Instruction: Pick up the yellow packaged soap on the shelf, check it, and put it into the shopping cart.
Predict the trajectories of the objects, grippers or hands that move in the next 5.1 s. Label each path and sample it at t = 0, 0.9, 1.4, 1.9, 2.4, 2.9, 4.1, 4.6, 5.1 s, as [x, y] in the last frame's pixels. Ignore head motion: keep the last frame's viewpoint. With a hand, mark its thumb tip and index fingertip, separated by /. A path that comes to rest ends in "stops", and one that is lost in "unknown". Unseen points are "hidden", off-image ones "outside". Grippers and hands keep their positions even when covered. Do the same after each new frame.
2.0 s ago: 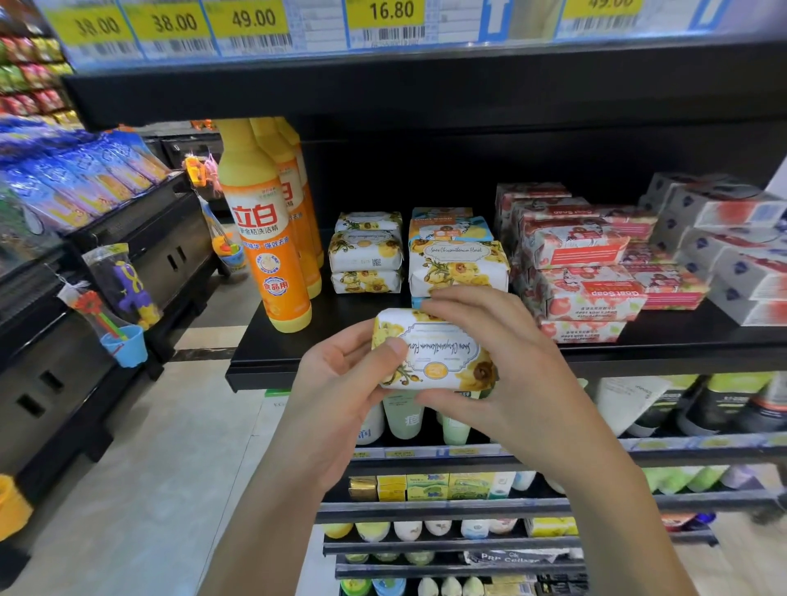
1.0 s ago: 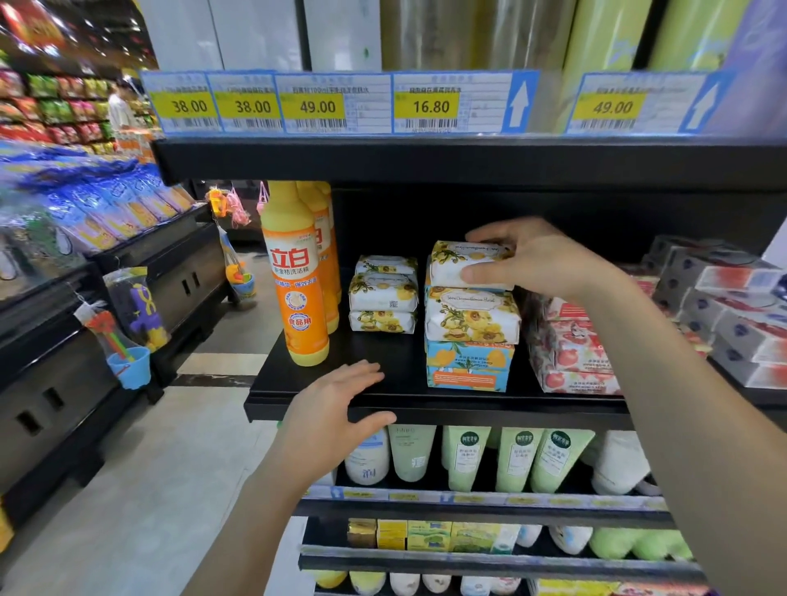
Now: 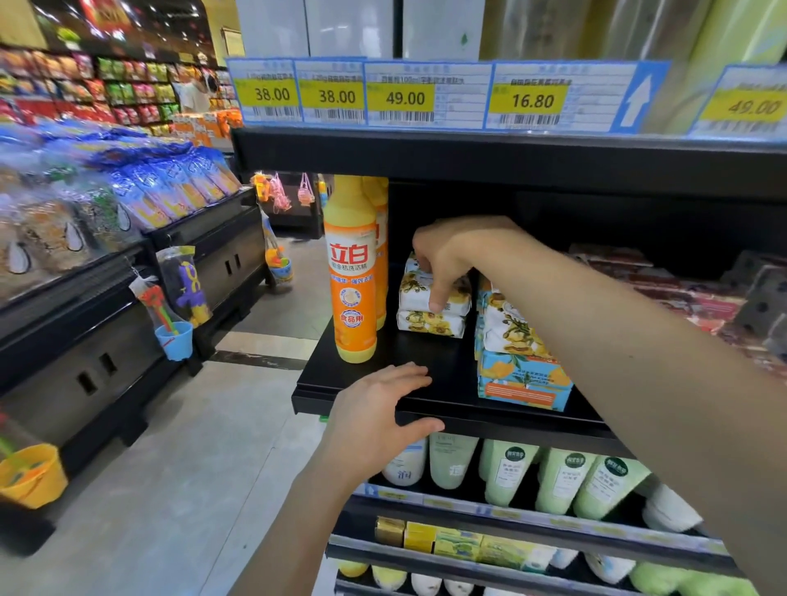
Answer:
yellow floral wrapped soap bar: [433, 292] [433, 295] [425, 310] [478, 376] [499, 392] [503, 404] [494, 404] [503, 407] [501, 418]
left hand: [443, 414]/[435, 363] [442, 413]/[436, 362] [440, 414]/[433, 366] [452, 410]/[439, 332] [469, 404]/[450, 355] [454, 395]/[457, 360] [473, 437]/[462, 360] [490, 422]/[469, 363] [487, 402]/[462, 347]
right hand: [433, 311]/[439, 268] [433, 312]/[433, 277] [429, 344]/[417, 281] [465, 419]/[445, 333] [514, 436]/[517, 363] [541, 410]/[535, 384] [533, 428]/[525, 370] [511, 456]/[516, 388] [494, 447]/[500, 395]

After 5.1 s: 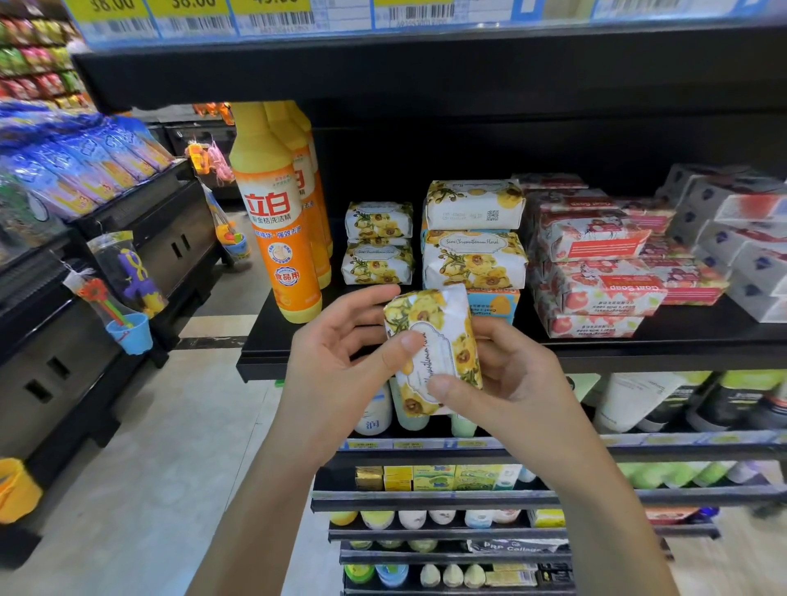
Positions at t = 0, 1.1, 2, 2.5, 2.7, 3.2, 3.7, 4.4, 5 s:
yellow floral wrapped soap bar: [433, 349] [531, 530] outside outside outside outside outside outside hidden
left hand: [420, 336]/[394, 286] [457, 465]/[471, 447] outside outside outside outside outside outside outside
right hand: [432, 379]/[438, 329] [541, 526]/[538, 516] outside outside outside outside outside outside outside

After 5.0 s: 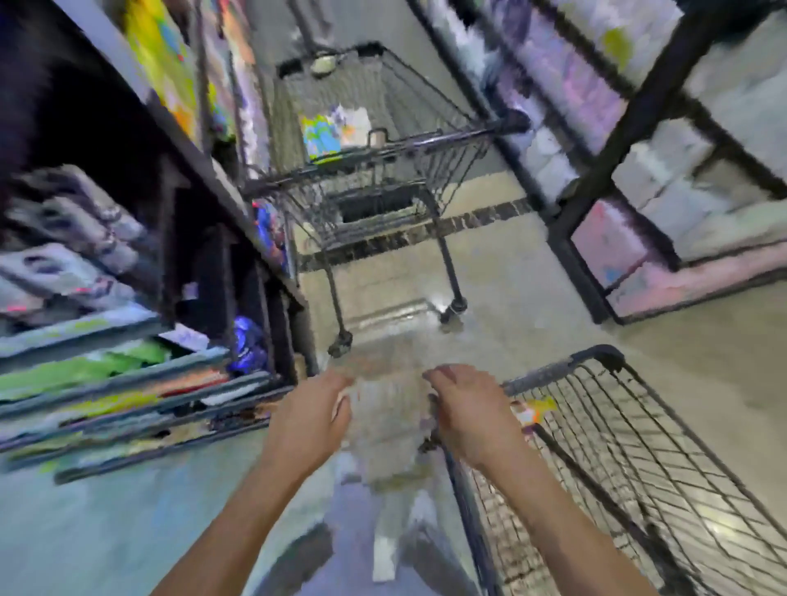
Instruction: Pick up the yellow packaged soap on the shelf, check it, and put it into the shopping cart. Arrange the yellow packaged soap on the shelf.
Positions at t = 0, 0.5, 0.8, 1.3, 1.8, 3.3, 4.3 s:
left hand: [341, 399]/[350, 390] outside outside outside outside outside outside
right hand: [444, 409]/[438, 397] [87, 517]/[65, 509] outside outside outside outside outside

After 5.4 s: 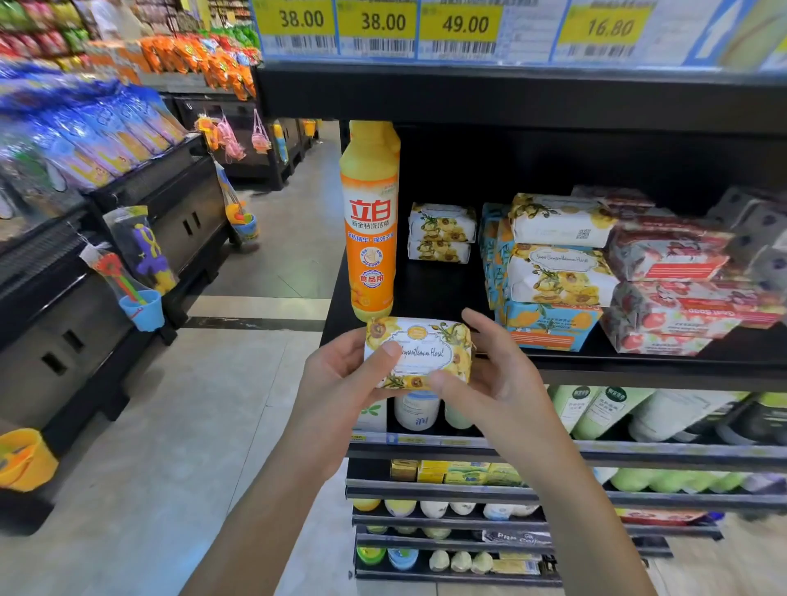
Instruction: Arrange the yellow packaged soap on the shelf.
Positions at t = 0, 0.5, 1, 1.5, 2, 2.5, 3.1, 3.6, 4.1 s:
yellow floral wrapped soap bar: [419, 354] [428, 359] [437, 354] [450, 355] stops
left hand: [396, 349]/[399, 333] [408, 359]/[405, 331] [416, 349]/[420, 339] [431, 360]/[421, 321] [431, 367]/[418, 316] [425, 354]/[427, 331] [430, 367]/[421, 317] [420, 337]/[440, 337] [440, 347]/[432, 339]
right hand: [427, 378]/[457, 310] [441, 363]/[443, 336] [452, 383]/[459, 330] [466, 361]/[462, 325] [452, 389]/[464, 320] [458, 382]/[472, 308] [467, 358]/[461, 334] [468, 374]/[473, 327] [464, 357]/[470, 315]

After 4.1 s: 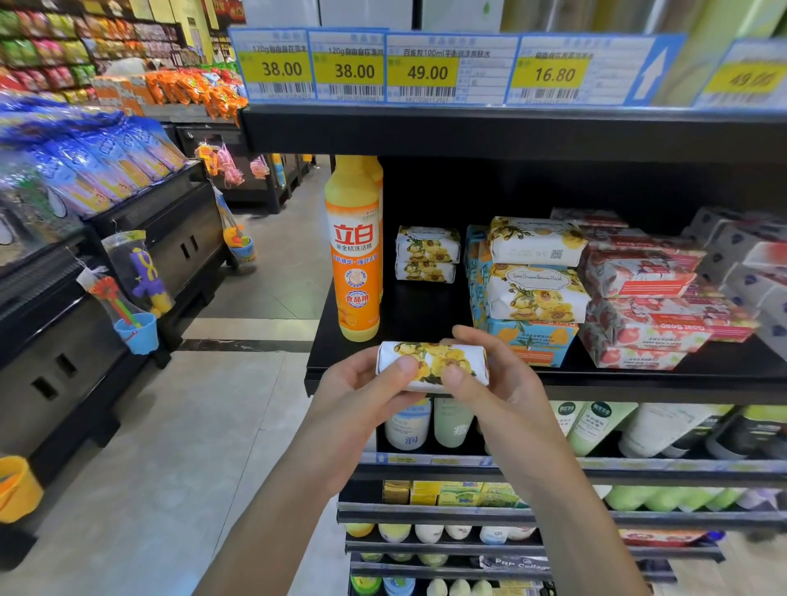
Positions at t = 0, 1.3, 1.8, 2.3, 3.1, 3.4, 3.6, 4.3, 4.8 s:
yellow floral wrapped soap bar: [432, 366] [439, 364] [466, 351] [539, 280] [545, 270] [543, 265] [544, 265] [522, 262] [529, 263]
left hand: [419, 363]/[415, 355] [413, 355]/[425, 347] [443, 337]/[450, 324] [449, 388]/[444, 342] [434, 387]/[436, 347] [433, 393]/[434, 354] [433, 395]/[434, 355] [426, 400]/[428, 362] [389, 400]/[392, 360]
right hand: [443, 372]/[450, 332] [438, 401]/[461, 326] [462, 387]/[467, 310] [541, 315]/[540, 249] [556, 288]/[542, 237] [553, 276]/[541, 234] [554, 275]/[541, 233] [491, 275]/[493, 224] [412, 246]/[406, 199]

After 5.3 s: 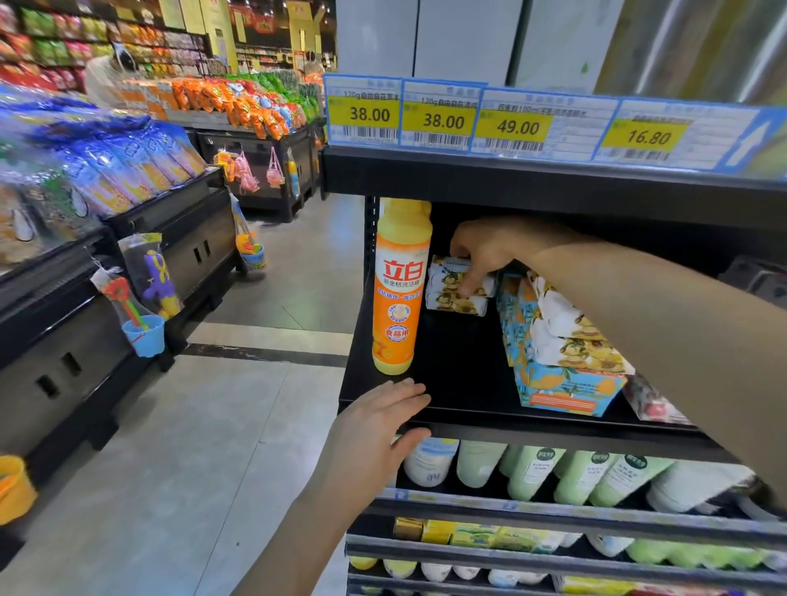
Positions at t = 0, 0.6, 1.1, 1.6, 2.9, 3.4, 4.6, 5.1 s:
yellow floral wrapped soap bar: [460, 275] [462, 278] [477, 293] [467, 344] [470, 411] [479, 409] [473, 413] [467, 416]
left hand: [425, 430]/[429, 388] [424, 440]/[428, 399] [427, 422]/[432, 380] [438, 430]/[434, 380] [443, 418]/[437, 373] [449, 402]/[458, 394] [452, 409]/[461, 398] [450, 427]/[444, 390]
right hand: [461, 298]/[466, 268] [464, 297]/[474, 271] [481, 311]/[475, 272] [482, 379]/[461, 312] [509, 441]/[500, 395] [506, 450]/[512, 388] [498, 451]/[511, 381] [503, 425]/[491, 395]

